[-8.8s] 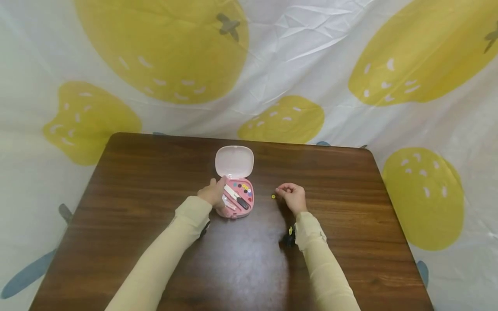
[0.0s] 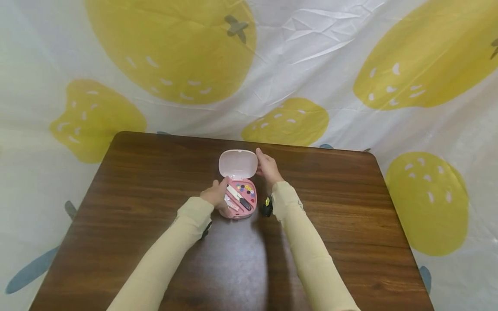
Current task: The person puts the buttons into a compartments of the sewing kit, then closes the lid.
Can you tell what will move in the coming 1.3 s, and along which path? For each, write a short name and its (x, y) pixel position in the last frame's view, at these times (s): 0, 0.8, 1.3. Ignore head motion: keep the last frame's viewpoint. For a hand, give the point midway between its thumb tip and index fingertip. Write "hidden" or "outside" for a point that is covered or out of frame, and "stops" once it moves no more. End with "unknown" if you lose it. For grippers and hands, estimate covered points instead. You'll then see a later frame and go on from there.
pink sewing kit with hinged lid: (238, 183) (237, 195) hidden
right hand: (257, 154) (254, 187) unknown

